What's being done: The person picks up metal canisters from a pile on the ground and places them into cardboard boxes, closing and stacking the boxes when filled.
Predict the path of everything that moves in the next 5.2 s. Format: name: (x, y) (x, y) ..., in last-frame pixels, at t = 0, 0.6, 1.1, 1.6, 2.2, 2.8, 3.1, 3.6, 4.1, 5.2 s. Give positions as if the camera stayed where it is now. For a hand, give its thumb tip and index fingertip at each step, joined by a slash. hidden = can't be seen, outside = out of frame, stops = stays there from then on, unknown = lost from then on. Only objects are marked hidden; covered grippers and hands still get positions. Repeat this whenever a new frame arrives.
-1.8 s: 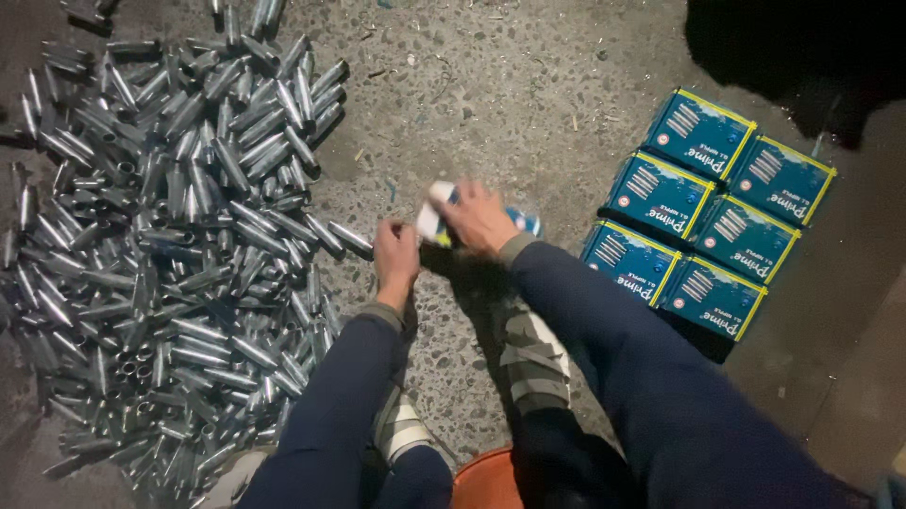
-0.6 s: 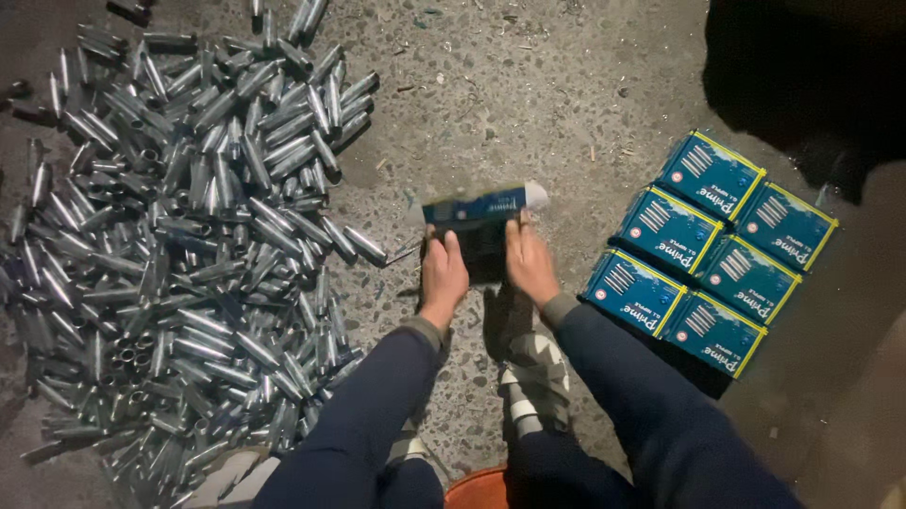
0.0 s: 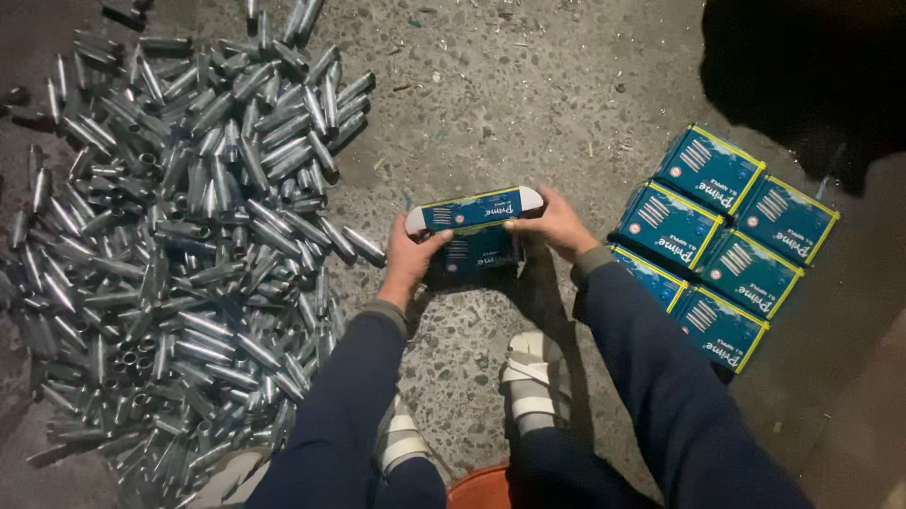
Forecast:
blue Prime cardboard box: (474, 238) (473, 224) (477, 241) (475, 234) (475, 237) (473, 230) (473, 233) (473, 235) (486, 232) (560, 211)
left hand: (456, 230)/(427, 217) (427, 247)/(445, 224) (433, 225)/(418, 206) (437, 241)/(431, 211) (445, 246)/(440, 222) (438, 225)/(433, 206) (438, 219)/(433, 209) (446, 228)/(434, 211) (439, 248)/(431, 214) (459, 223)/(452, 195)
right hand: (495, 232)/(508, 202) (508, 231)/(498, 214) (512, 214)/(531, 205) (512, 230)/(516, 198) (520, 231)/(509, 205) (519, 209)/(521, 188) (515, 199)/(517, 185) (515, 195)/(514, 187) (429, 211)/(426, 150) (544, 258)/(579, 177)

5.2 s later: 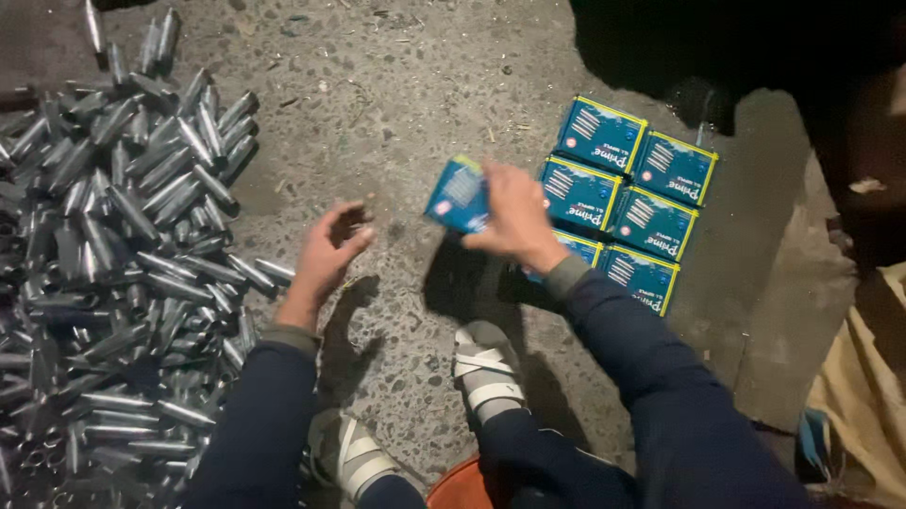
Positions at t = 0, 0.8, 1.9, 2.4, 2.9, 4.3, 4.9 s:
blue Prime cardboard box: (469, 199) (507, 88) (525, 107) stops
blue Prime cardboard box: hidden hidden hidden hidden outside (259, 221) (278, 230)
left hand: (374, 231)/(363, 204) (336, 234)/(324, 212) (195, 374)/(156, 349) unknown
right hand: (469, 247)/(483, 162) (513, 126)/(518, 43) (436, 180)/(432, 146) (358, 300)/(348, 274) (305, 366)/(296, 349) (379, 195)/(399, 198) (367, 303)/(342, 263)

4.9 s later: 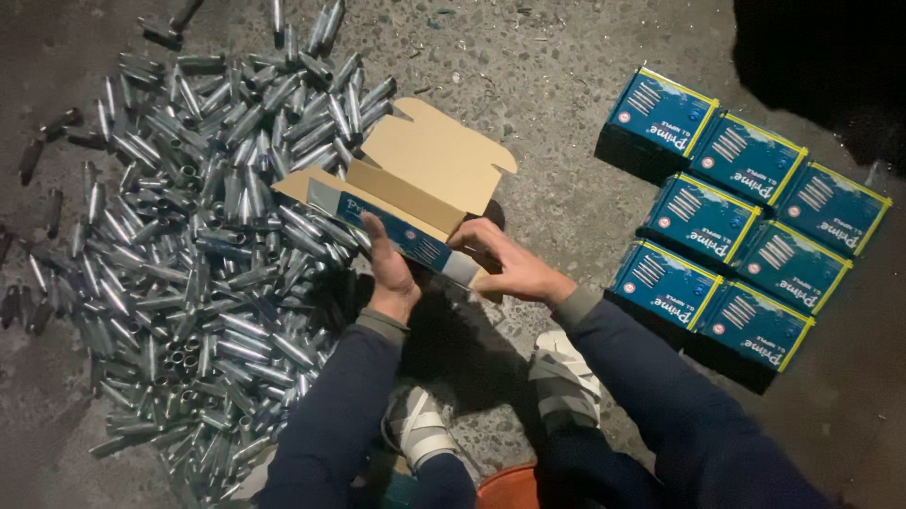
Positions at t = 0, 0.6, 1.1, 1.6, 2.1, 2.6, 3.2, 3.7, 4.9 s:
blue Prime cardboard box: (408, 205) (410, 207) (454, 216) (447, 220) (450, 223) (475, 222) (461, 228) (455, 240) (457, 224)
left hand: (359, 186)/(379, 187) (395, 207)/(394, 217) (480, 289)/(450, 239) (442, 273)/(432, 245) (431, 253)/(408, 189) (466, 294)/(425, 188) (456, 234)/(440, 241) (429, 256)/(418, 256) (448, 270)/(420, 206)
right hand: (470, 287)/(452, 245) (490, 214)/(498, 217) (460, 264)/(465, 260) (459, 270)/(482, 268) (458, 257)/(476, 261) (479, 259)/(500, 264) (502, 224)/(510, 234) (504, 234)/(509, 244) (477, 282)/(501, 180)

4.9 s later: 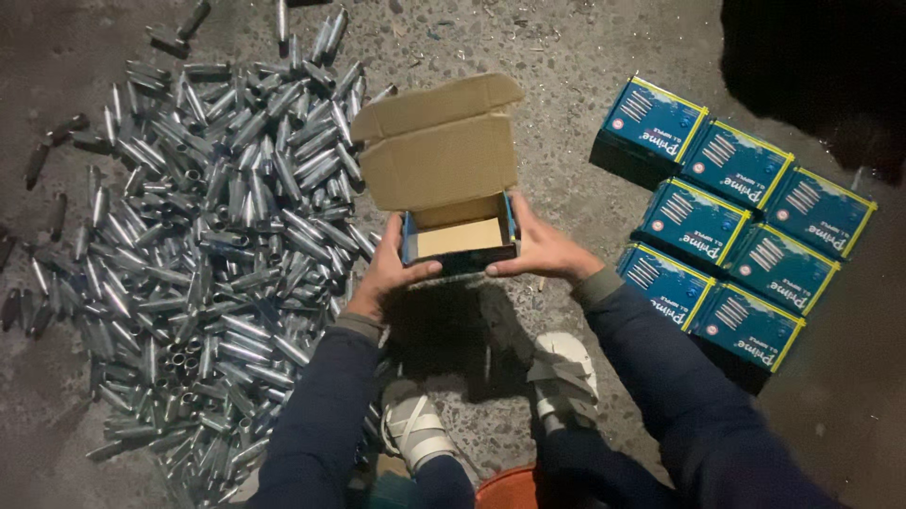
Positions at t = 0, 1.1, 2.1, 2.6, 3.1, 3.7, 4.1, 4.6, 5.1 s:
blue Prime cardboard box: (456, 223) (479, 233) (480, 225) stops
handful of metal canisters: hidden hidden (318, 230) (315, 218) (305, 130) (347, 158) (417, 221) (444, 262) (447, 260)
handful of metal canisters: hidden hidden (369, 246) (362, 225) (378, 231) (420, 184) (453, 212) (483, 244) (485, 250)
left hand: (447, 271)/(420, 209) (456, 283)/(432, 231) (352, 236)/(350, 231) (321, 227)/(300, 203) (328, 149)/(317, 133) (360, 148)/(329, 149) (444, 209)/(428, 213) (459, 258)/(431, 254) (461, 259)/(436, 253)
right hand: (475, 280)/(498, 183) (489, 216)/(474, 191) (384, 243)/(389, 231) (370, 229)/(377, 224) (394, 251)/(393, 234) (410, 198)/(411, 184) (429, 224)/(446, 211) (475, 254)/(487, 242) (483, 258)/(497, 250)

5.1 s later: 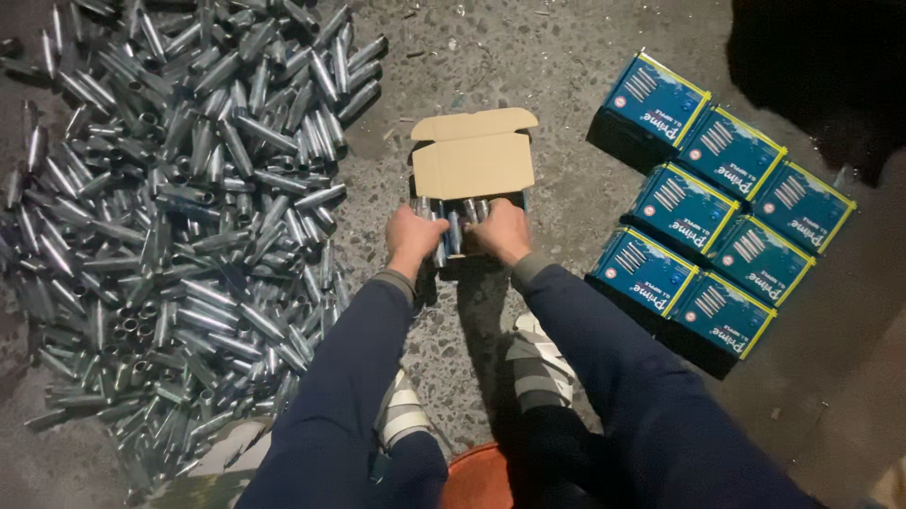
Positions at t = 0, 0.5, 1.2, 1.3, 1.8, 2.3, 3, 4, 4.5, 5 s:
handful of metal canisters: (432, 228) (435, 225) (448, 221) (448, 221) (455, 218) (457, 219) (453, 222) (460, 226) stops
handful of metal canisters: (471, 221) (469, 227) (482, 220) (479, 222) (492, 219) (483, 224) (495, 222) stops
left hand: (446, 228)/(421, 220) (446, 223)/(420, 217) (462, 220)/(449, 221) (463, 219)/(451, 220) (468, 225)/(463, 228) (476, 214)/(469, 212) (477, 228)/(469, 221) (468, 227)/(458, 219) (467, 224)/(441, 217) (476, 226)/(439, 207)
right hand: (470, 228)/(483, 221) (486, 218)/(495, 212) (494, 223)/(504, 215) (489, 221)/(500, 214) (506, 211)/(519, 210) (483, 215)/(494, 219) (500, 218)/(532, 197) (513, 236)/(548, 198) (503, 242)/(532, 221) (508, 241)/(532, 218)

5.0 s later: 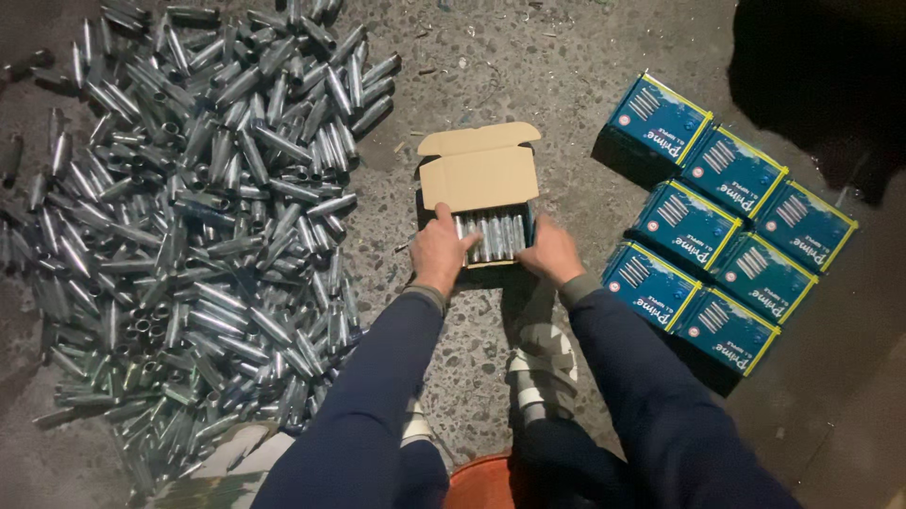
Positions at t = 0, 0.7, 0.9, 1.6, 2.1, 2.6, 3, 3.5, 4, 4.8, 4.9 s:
handful of metal canisters: hidden hidden hidden (331, 92) (331, 87) (347, 86) (430, 192) (443, 231) (443, 230) (463, 224) (471, 228)
handful of metal canisters: hidden hidden hidden (366, 96) (373, 83) (397, 111) (479, 198) (474, 220) (483, 224) (492, 222) (499, 228)
left hand: (479, 236)/(443, 217) (482, 246)/(446, 231) (472, 211)/(428, 210) (346, 107)/(314, 95) (352, 110)/(326, 91) (369, 92)/(367, 100) (442, 202)/(434, 202) (447, 238)/(434, 235) (449, 234)/(434, 232) (490, 236)/(475, 233) (486, 235)/(479, 230)
right hand: (511, 251)/(535, 230) (511, 246)/(536, 231) (514, 220)/(541, 205) (380, 102)/(368, 69) (364, 114)/(372, 100) (406, 132)/(399, 96) (460, 210)/(472, 208) (460, 234)/(473, 225) (479, 229)/(493, 224) (492, 228)/(498, 222) (508, 226)/(520, 219)

